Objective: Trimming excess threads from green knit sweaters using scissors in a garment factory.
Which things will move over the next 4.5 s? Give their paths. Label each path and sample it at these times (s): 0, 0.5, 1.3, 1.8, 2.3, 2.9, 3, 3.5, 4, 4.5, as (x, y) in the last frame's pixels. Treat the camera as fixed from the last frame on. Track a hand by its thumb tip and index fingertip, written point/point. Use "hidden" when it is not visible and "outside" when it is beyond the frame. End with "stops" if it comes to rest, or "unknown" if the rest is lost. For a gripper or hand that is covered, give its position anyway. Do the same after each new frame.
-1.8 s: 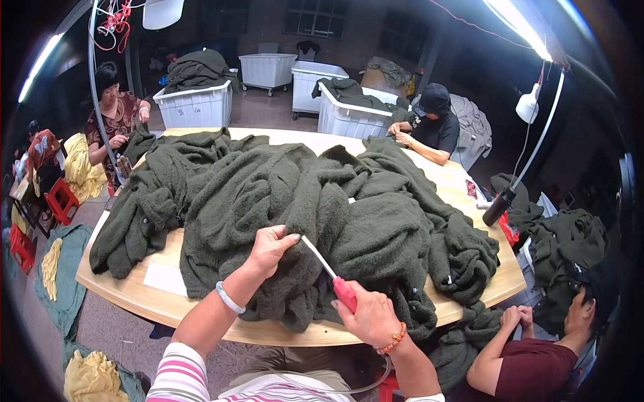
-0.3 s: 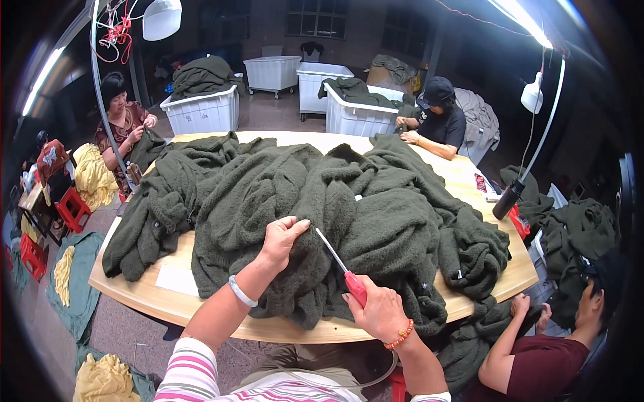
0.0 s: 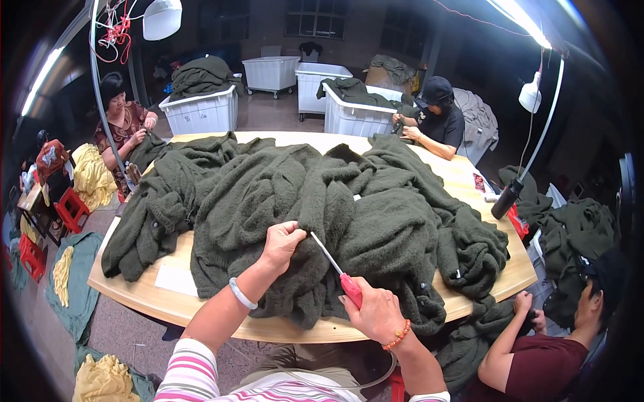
pink-handled air blow gun: (350, 288) (351, 293) (347, 296) (356, 295) (358, 295) (336, 302) (352, 301) (355, 305) (302, 311) (332, 288)
green knit sweater: (285, 216) (283, 217) (283, 219) (282, 219) (282, 218) (287, 220) (287, 220) (268, 243) (267, 227) (269, 232)
left hand: (308, 230)/(305, 234) (303, 227)/(298, 233) (306, 240)/(309, 241) (304, 239)/(292, 215) (308, 236)/(309, 233) (287, 237)/(288, 229) (282, 241)/(280, 222) (201, 256)/(199, 252) (208, 205)/(202, 198) (216, 219)/(213, 213)
right hand: (343, 300)/(352, 284) (344, 305)/(352, 290) (343, 309)/(350, 292) (348, 306)/(356, 291) (351, 306)/(358, 290) (337, 317)/(345, 303) (349, 315)/(357, 299) (350, 318)/(355, 304) (306, 324)/(310, 309) (330, 300)/(334, 284)

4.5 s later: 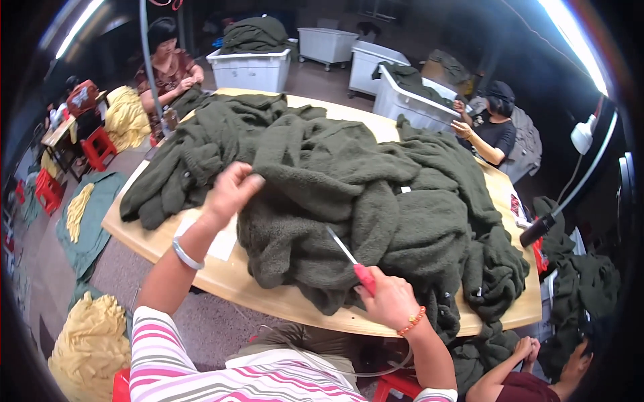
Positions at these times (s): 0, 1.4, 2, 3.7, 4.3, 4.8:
pink-handled air blow gun: (364, 277) (386, 309) (506, 209) (510, 288) (502, 301) (493, 314)
green knit sweater: (312, 206) (349, 130) (506, 120) (520, 249) (510, 252) (514, 260)
green knit sweater: hidden hidden hidden (450, 175) (446, 184) (408, 168)
left hand: (259, 181)/(256, 174) outside (500, 10)/(518, 23) (451, 208)/(456, 196) (446, 214)/(450, 202) (364, 83)/(367, 77)
right hand: (359, 289)/(367, 274) (380, 322)/(382, 301) (495, 216)/(499, 221) (507, 291)/(513, 290) (490, 304)/(498, 303) (493, 305)/(493, 306)

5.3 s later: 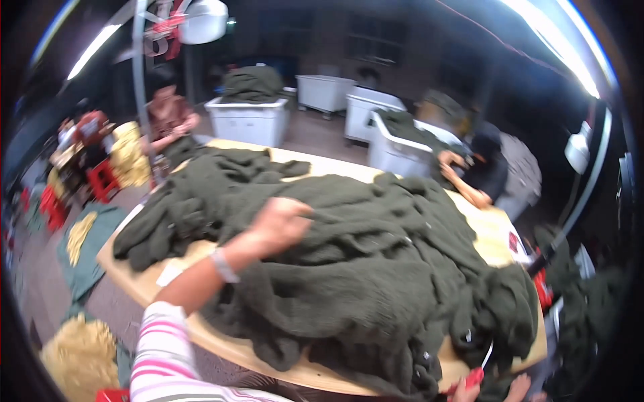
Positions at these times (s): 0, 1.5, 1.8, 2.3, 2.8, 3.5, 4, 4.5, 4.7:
pink-handled air blow gun: (473, 378) (409, 370) (419, 378) (405, 355) (427, 368) (351, 380) (345, 370) (356, 390) (341, 398)
green knit sweater: (322, 261) (313, 294) (319, 294) (227, 165) (311, 280) (291, 286) (289, 283) (287, 288) (286, 288)
left hand: (304, 226)/(305, 213) (277, 375)/(304, 342) (305, 330)/(311, 323) outside (293, 243)/(298, 223) (328, 306)/(331, 299) (322, 307)/(325, 300) (307, 337)/(310, 331) (305, 329)/(307, 326)
right hand: (462, 377)/(466, 372) (395, 374)/(407, 359) (405, 381)/(416, 366) (406, 365)/(416, 350) (413, 371)/(424, 357) (346, 387)/(354, 369) (339, 379)/(346, 361) (346, 397)/(357, 380) outside/(342, 390)

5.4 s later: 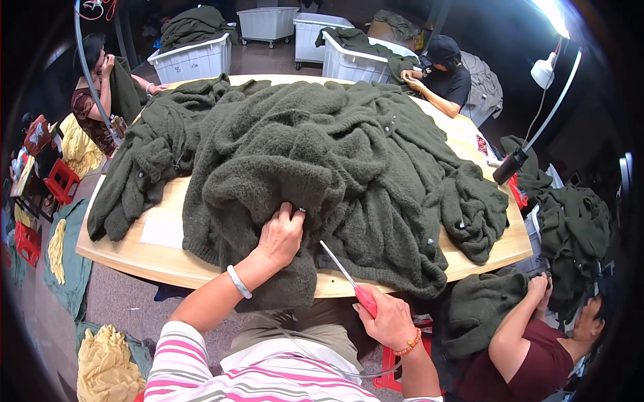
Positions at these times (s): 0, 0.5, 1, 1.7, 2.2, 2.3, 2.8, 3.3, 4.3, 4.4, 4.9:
pink-handled air blow gun: (364, 299) (359, 296) (359, 306) (376, 300) (366, 304) (356, 306) (369, 287) (370, 277) (359, 284) (361, 290) (330, 305)
green knit sweater: (274, 196) (271, 194) (273, 202) (273, 196) (273, 194) (271, 194) (255, 182) (256, 189) (271, 204) (269, 205) (263, 205)
left hand: (300, 227)/(301, 216) (297, 219)/(294, 212) (302, 253)/(303, 247) (287, 243)/(294, 227) (290, 224)/(293, 220) (292, 224)/(294, 221) (113, 133)/(116, 127) (225, 169)/(216, 153) (264, 261)/(266, 241) (265, 252)/(269, 239) (261, 245)/(268, 243)
right hand: (358, 307)/(361, 289) (351, 305)/(356, 289) (352, 315)/(357, 299) (365, 308)/(370, 292) (356, 312)/(362, 294) (349, 314)/(355, 297) (360, 295)/(365, 278) (363, 286)/(366, 271) (350, 292)/(354, 276) (350, 298)/(354, 281) (325, 316)/(327, 301)

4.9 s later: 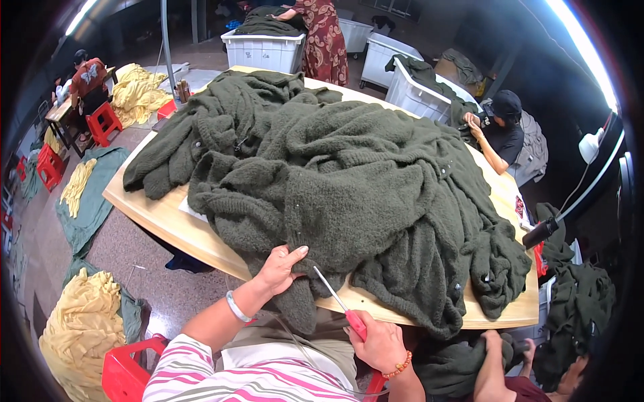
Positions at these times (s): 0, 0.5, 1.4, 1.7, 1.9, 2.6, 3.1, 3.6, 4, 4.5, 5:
pink-handled air blow gun: (355, 323) (344, 304) (350, 314) (360, 309) (359, 306) (355, 294) (371, 305) (344, 303) (337, 313) (360, 324) (359, 316)
green knit sweater: (317, 211) (316, 207) (320, 201) (320, 203) (321, 201) (320, 204) (319, 206) (329, 189) (319, 195) (312, 210) (310, 209)
left hand: (305, 249)/(311, 249) (305, 252)/(310, 246) (306, 255)/(310, 244) (287, 227)/(290, 220) (291, 205)/(295, 204) (300, 229)/(311, 228) (306, 255)/(315, 254) (289, 227)/(291, 225) (293, 227)/(294, 228) (275, 233)/(278, 229) (250, 227)/(247, 216)
right hand: (348, 331)/(353, 318) (340, 313)/(346, 299) (343, 321)/(349, 306) (351, 316)/(357, 300) (351, 312)/(357, 296) (348, 303)/(354, 289) (359, 312)/(367, 296) (346, 318)/(352, 310) (343, 325)/(347, 316) (352, 331)/(359, 317) (351, 323)/(358, 309)

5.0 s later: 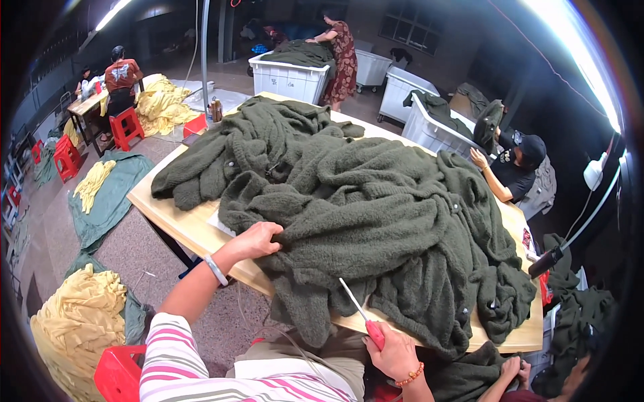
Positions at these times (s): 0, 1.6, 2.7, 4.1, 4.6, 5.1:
pink-handled air blow gun: (374, 334) (539, 300) (476, 312) (463, 331) (450, 333) (468, 360)
green knit sweater: (332, 236) (560, 262) (519, 292) stops
green knit sweater: hidden (492, 198) (462, 189) (391, 227) (384, 228) (427, 249)
left hand: (278, 247)/(276, 237) (543, 244)/(544, 230) (455, 162)/(462, 157) (354, 313)/(381, 292) (363, 218)/(363, 211) (433, 299)/(443, 290)
right hand: (367, 340)/(374, 327) (543, 284)/(539, 289) (472, 307)/(469, 305) (454, 328)/(456, 321) (440, 335)/(444, 325) (458, 356)/(460, 350)

